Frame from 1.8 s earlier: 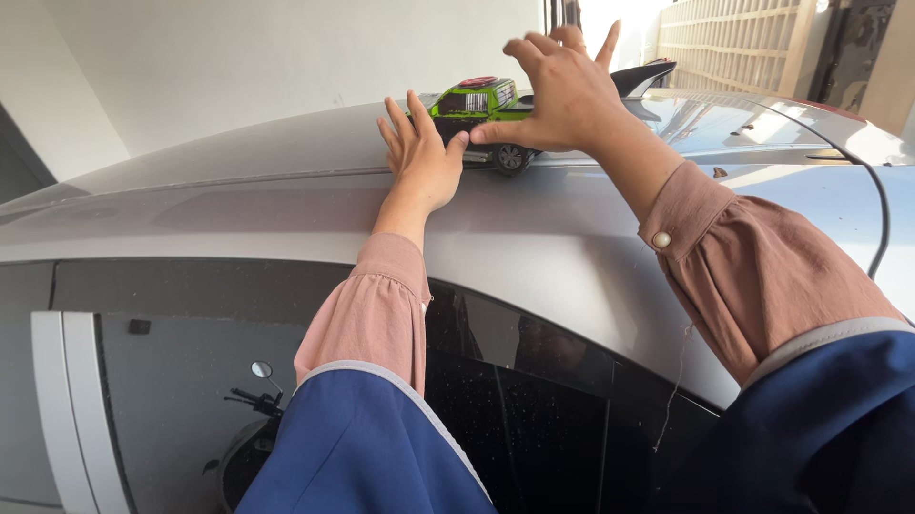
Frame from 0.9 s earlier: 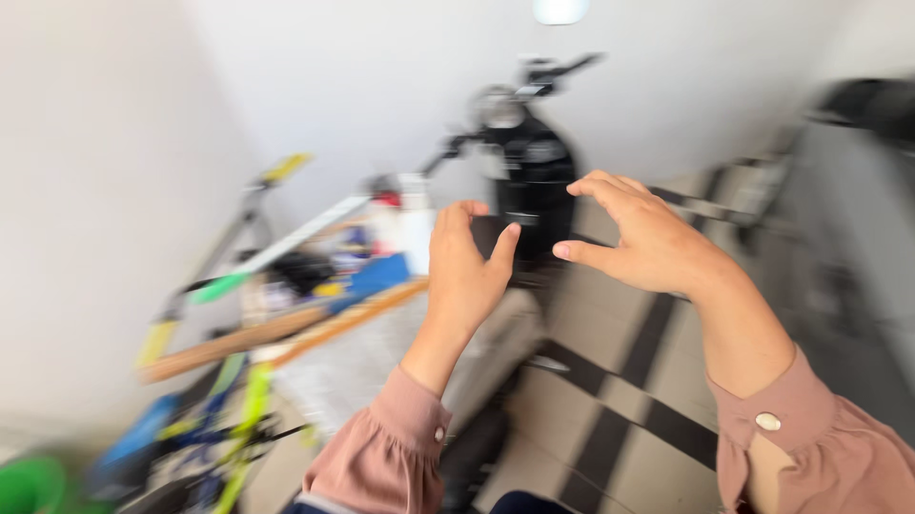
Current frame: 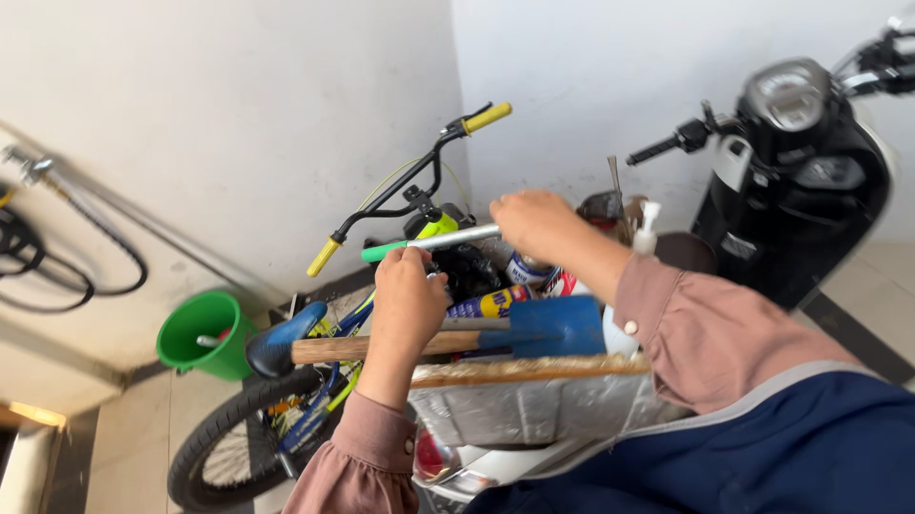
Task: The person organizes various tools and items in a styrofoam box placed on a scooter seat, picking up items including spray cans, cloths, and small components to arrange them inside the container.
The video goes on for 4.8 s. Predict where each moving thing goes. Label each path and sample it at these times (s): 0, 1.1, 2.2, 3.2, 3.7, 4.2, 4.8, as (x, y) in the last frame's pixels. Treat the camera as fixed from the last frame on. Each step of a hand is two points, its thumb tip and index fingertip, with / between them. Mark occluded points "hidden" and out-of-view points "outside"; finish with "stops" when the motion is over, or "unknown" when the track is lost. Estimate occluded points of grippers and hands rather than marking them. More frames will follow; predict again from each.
small hoe with metal shaft and green grip: (479, 233) (544, 97) (654, 240) (643, 272) (664, 268) stops
blue trowel with wooden handle: (465, 341) (465, 341) (465, 341) (465, 341) (465, 341) (465, 341) (454, 315)
left hand: (441, 278)/(425, 259) (409, 240)/(398, 193) (669, 271)/(652, 269) (673, 313)/(636, 302) (659, 273)/(649, 264) (471, 244)/(446, 205) (300, 316)/(275, 353)
right hand: (510, 225)/(508, 223) (603, 99)/(579, 87) (633, 250)/(638, 258) (634, 284)/(656, 291) (636, 263)/(636, 225) (528, 203)/(522, 188) (363, 367)/(379, 319)

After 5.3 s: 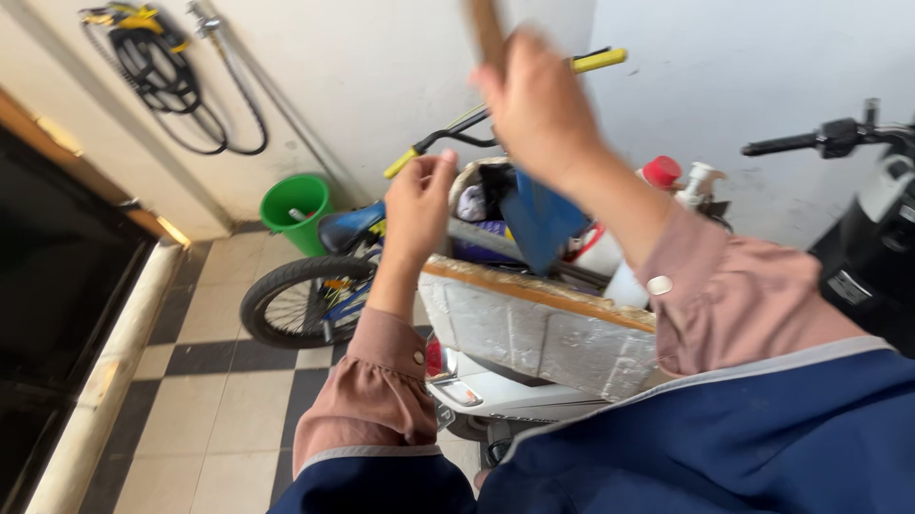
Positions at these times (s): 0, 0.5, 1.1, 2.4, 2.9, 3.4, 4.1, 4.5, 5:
blue trowel with wooden handle: (518, 136) outside (739, 287) (725, 293) stops
hammer with gray metal handle: (493, 243) (493, 243) (493, 243) (493, 243) (493, 243) (523, 254) (549, 222) (543, 220) (535, 229)
left hand: (438, 150)/(435, 163) (682, 112)/(663, 89) (761, 288)/(731, 285) (800, 292)/(725, 292) (603, 179)/(606, 167) (475, 251)/(473, 234) (505, 213)/(491, 196) (499, 211)/(493, 194) (474, 230)/(476, 203)
right hand: (477, 74)/(512, 63) outside (761, 330)/(747, 318) (767, 287)/(759, 267) (752, 119)/(759, 96) (652, 183)/(671, 164) (649, 219)/(623, 201) (656, 223)/(628, 190) (683, 226)/(660, 220)

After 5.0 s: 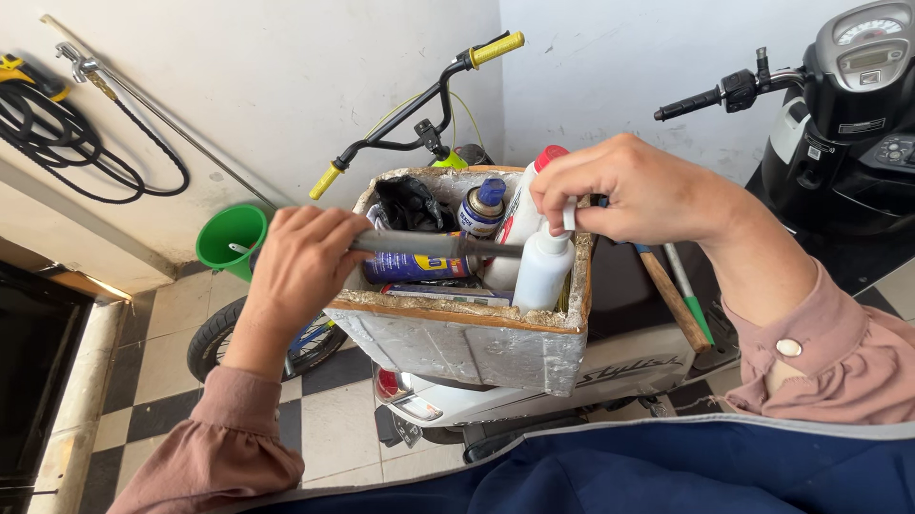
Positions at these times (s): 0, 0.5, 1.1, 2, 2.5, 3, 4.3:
hammer with gray metal handle: (436, 244) (417, 165) (535, 82) (654, 260) (623, 273) (629, 284) (633, 272)
white pump bottle: (543, 267) (557, 252) (551, 253) (551, 253) (551, 253) (551, 253) (546, 216)
left hand: (370, 256)/(368, 226) (356, 207)/(336, 184) (513, 200)/(512, 221) (674, 315)/(651, 299) (665, 309)/(637, 289) (664, 314)/(619, 294) (483, 214)/(479, 205)
right hand: (576, 223)/(551, 220) (561, 182)/(559, 164) (622, 161)/(600, 109) (645, 275)/(659, 273) (620, 279)/(630, 270) (615, 285)/(632, 277) (542, 143)/(541, 152)

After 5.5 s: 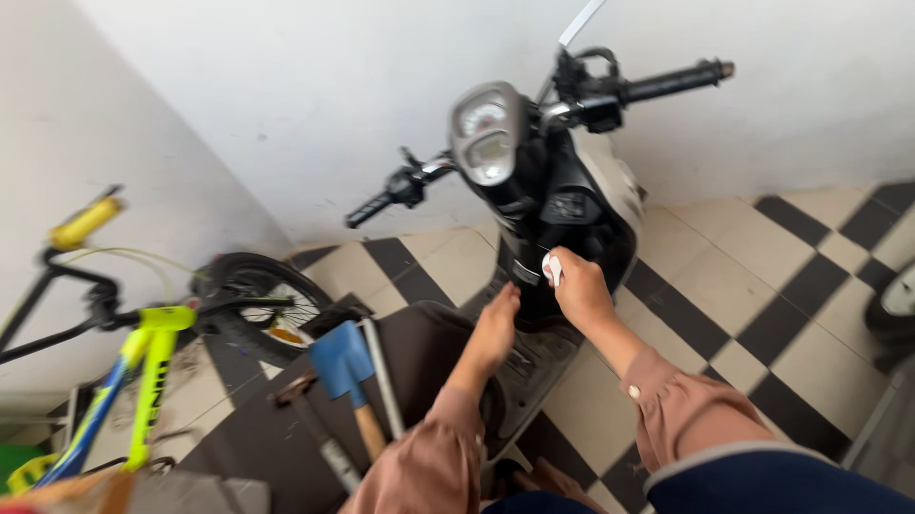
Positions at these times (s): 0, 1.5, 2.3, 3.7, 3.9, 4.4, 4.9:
white pump bottle: (552, 270) (575, 235) stops
white jug with red cap: (152, 468) (152, 468) (153, 467) outside stops
blue and yellow WD-40 spray can: outside outside outside outside outside (230, 361) (339, 386)
left hand: (509, 302)/(508, 286) (314, 280)/(282, 272) outside outside outside (256, 420)/(254, 392) (346, 400)/(349, 392)
right hand: (559, 269)/(549, 260) (336, 283)/(328, 269) (74, 497)/(35, 464) outside outside (266, 359)/(269, 305) (369, 425)/(344, 412)

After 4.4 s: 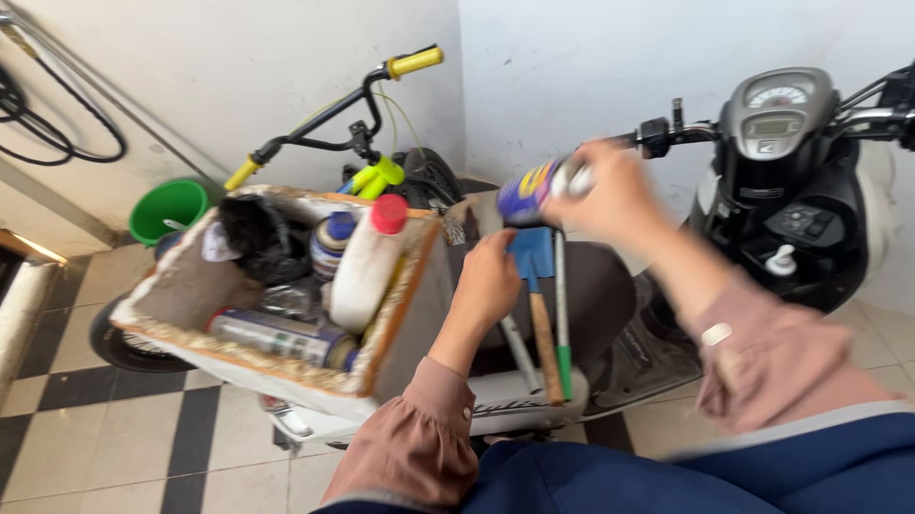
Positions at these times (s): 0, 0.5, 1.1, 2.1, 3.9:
blue and yellow WD-40 spray can: (538, 190) (516, 282) (519, 291) hidden (500, 290)
black plastic bag: (265, 238) (265, 238) (265, 238) (290, 224) (512, 72)
left hand: (506, 252)/(510, 232) (510, 299)/(507, 297) (525, 304)/(509, 294) (172, 278)/(142, 259) outside/(431, 14)
right hand: (550, 206)/(574, 167) (536, 322)/(526, 300) (542, 311)/(534, 277) (309, 201)/(316, 188) outside

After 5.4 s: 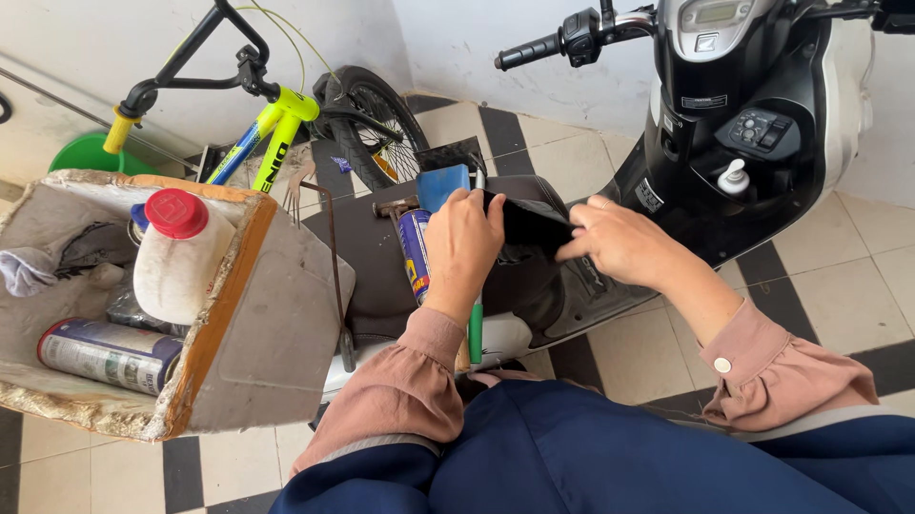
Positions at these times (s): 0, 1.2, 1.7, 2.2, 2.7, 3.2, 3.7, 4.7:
black plastic bag: (532, 236) (515, 230) (521, 235) (442, 195) (412, 192) (390, 208) (374, 200) (409, 234)
left hand: (497, 200)/(482, 211) (496, 228)/(478, 169) (509, 256)/(443, 187) (455, 209)/(456, 195) (432, 218)/(422, 200) (424, 242)/(399, 219) (410, 235)/(406, 229) (402, 199)/(422, 206)
right hand: (589, 246)/(558, 253) (515, 240)/(530, 201) (488, 211)/(499, 203) (417, 234)/(417, 185) (373, 240)/(385, 171) (333, 203)/(381, 212) (326, 229)/(340, 178) (374, 271)/(380, 253)

